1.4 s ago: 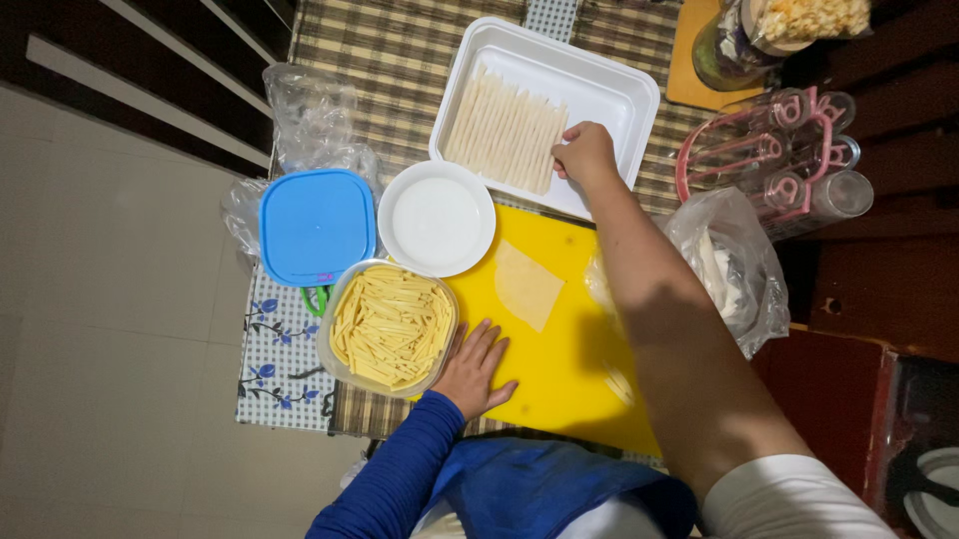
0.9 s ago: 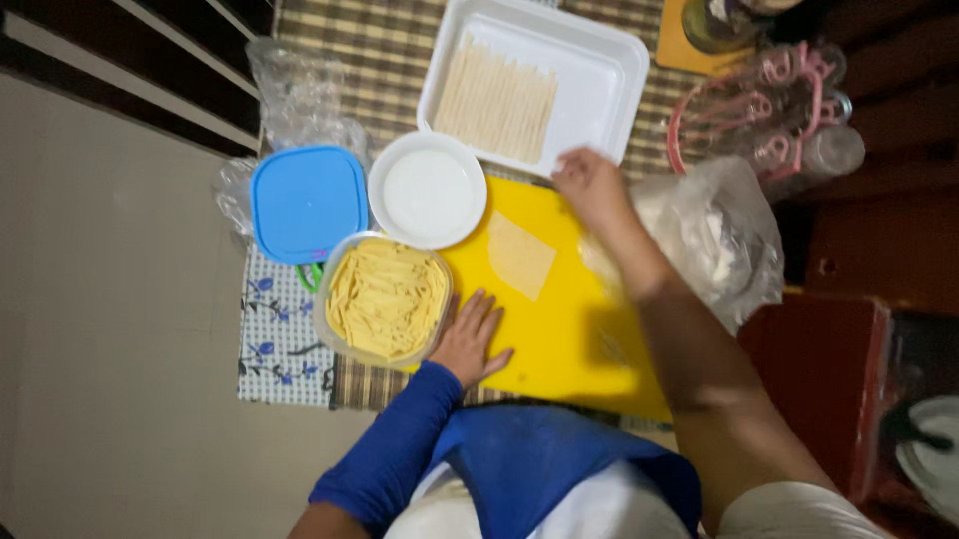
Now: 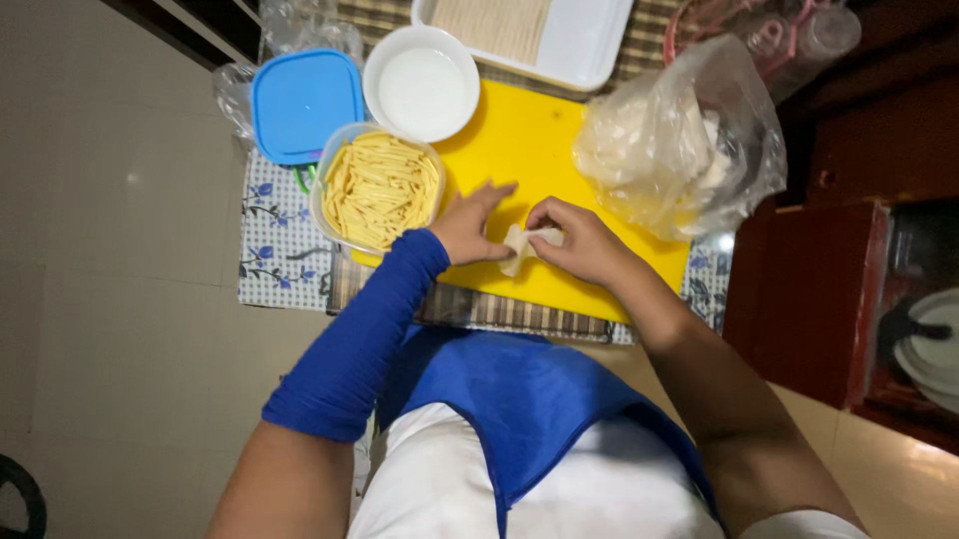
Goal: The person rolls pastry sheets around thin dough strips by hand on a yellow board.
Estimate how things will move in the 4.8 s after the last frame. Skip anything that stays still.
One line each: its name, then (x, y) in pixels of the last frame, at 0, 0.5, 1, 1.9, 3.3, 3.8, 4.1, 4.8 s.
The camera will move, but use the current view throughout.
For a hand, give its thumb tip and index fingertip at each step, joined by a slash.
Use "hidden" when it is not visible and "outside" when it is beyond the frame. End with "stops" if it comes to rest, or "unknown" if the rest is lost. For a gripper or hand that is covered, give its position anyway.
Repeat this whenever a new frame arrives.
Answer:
thin pastry sheet: (523, 247) (534, 285) (529, 222) (511, 227) (499, 225) (492, 222) stops
thin yellow dough strip: hidden hidden hidden (601, 268) (501, 255) hidden hidden hidden
left hand: (507, 255)/(509, 191) (522, 279)/(532, 271) (498, 229)/(506, 225) (483, 267)/(478, 226) (478, 267)/(485, 251) (485, 259)/(489, 251) stops
right hand: (533, 243)/(533, 228) (567, 280)/(560, 239) (560, 250)/(558, 238) (602, 272)/(609, 266) (520, 265)/(522, 254) (499, 261)/(504, 251) stops

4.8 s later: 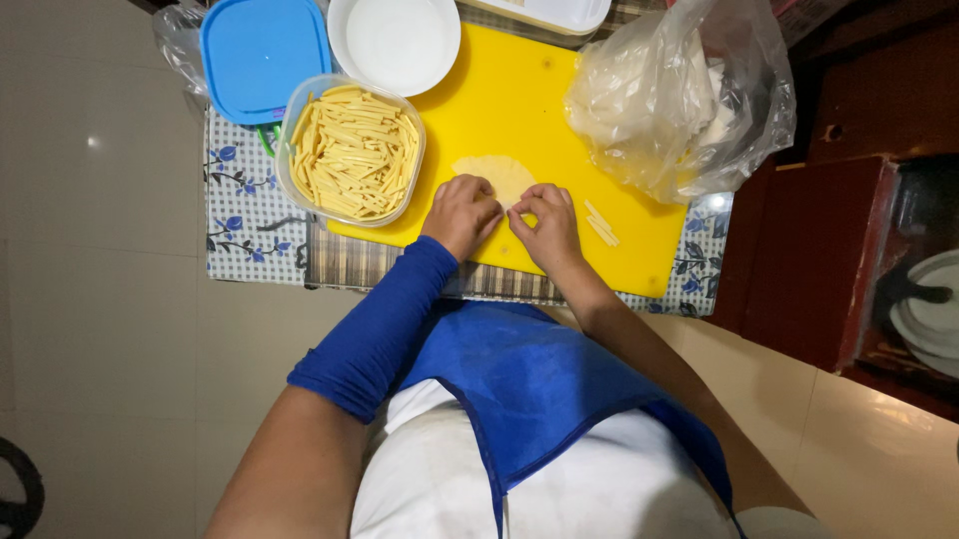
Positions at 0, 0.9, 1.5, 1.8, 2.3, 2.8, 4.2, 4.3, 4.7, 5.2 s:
left hand: (497, 218)/(494, 210) (496, 222)/(498, 213) (514, 253)/(502, 202) (524, 239)/(507, 179) (526, 230)/(508, 167) (493, 247)/(495, 205) (508, 238)/(503, 192) (508, 238)/(502, 193) (504, 235)/(501, 193) (525, 228)/(528, 171)
right hand: (512, 214)/(519, 211) (509, 224)/(512, 219) (528, 218)/(527, 204) (536, 209)/(534, 196) (511, 198)/(514, 192) (506, 214)/(509, 205) (485, 168)/(477, 124) (501, 209)/(494, 159) (514, 251)/(510, 188) (553, 235)/(564, 182)

